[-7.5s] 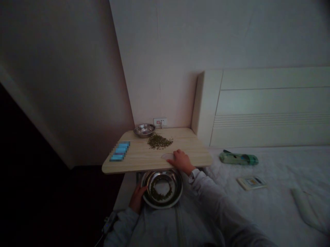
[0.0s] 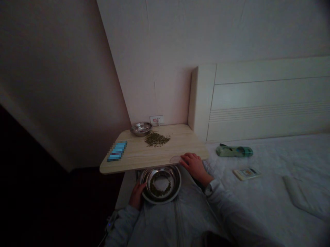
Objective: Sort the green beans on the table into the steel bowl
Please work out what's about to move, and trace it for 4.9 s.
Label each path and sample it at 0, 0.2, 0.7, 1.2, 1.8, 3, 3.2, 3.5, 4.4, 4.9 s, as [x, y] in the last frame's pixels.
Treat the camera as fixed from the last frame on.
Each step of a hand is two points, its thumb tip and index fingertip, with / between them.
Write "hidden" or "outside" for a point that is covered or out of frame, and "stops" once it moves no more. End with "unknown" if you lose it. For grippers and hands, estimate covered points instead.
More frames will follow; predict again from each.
clear plastic protractor: [178, 160] [177, 158] [173, 147] [166, 141] [165, 143] [162, 145] [161, 146] stops
right hand: [181, 162]/[181, 157] [181, 162]/[182, 155] [178, 144]/[177, 145] [172, 144]/[171, 141] [171, 145]/[168, 143] [169, 147]/[167, 145] stops

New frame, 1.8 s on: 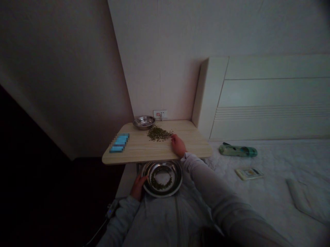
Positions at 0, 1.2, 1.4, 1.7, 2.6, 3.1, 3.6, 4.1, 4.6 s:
clear plastic protractor: [168, 138] [165, 140] [164, 140] [163, 141] [165, 142] [163, 142] [163, 144] [162, 148] [171, 149]
right hand: [173, 140]/[170, 138] [171, 142]/[169, 140] [170, 143]/[168, 140] [170, 142]/[168, 140] [171, 142]/[169, 140] [169, 143]/[167, 140] [170, 144]/[168, 143] [168, 151]/[168, 149] [175, 150]/[175, 150]

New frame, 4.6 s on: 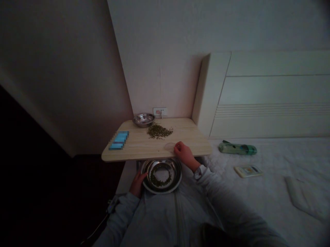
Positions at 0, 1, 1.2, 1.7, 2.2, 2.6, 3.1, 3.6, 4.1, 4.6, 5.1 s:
clear plastic protractor: [171, 147] [162, 134] [159, 136] [158, 142] [160, 140] [172, 141] [174, 141] [173, 143] [172, 145] [171, 146] [169, 148]
right hand: [175, 148]/[175, 147] [167, 136]/[165, 134] [166, 137]/[164, 136] [165, 142]/[163, 141] [167, 140]/[164, 139] [179, 142]/[177, 139] [180, 142]/[178, 140] [179, 143]/[177, 143] [178, 143]/[176, 145] [177, 144]/[176, 146] [176, 146]/[174, 147]

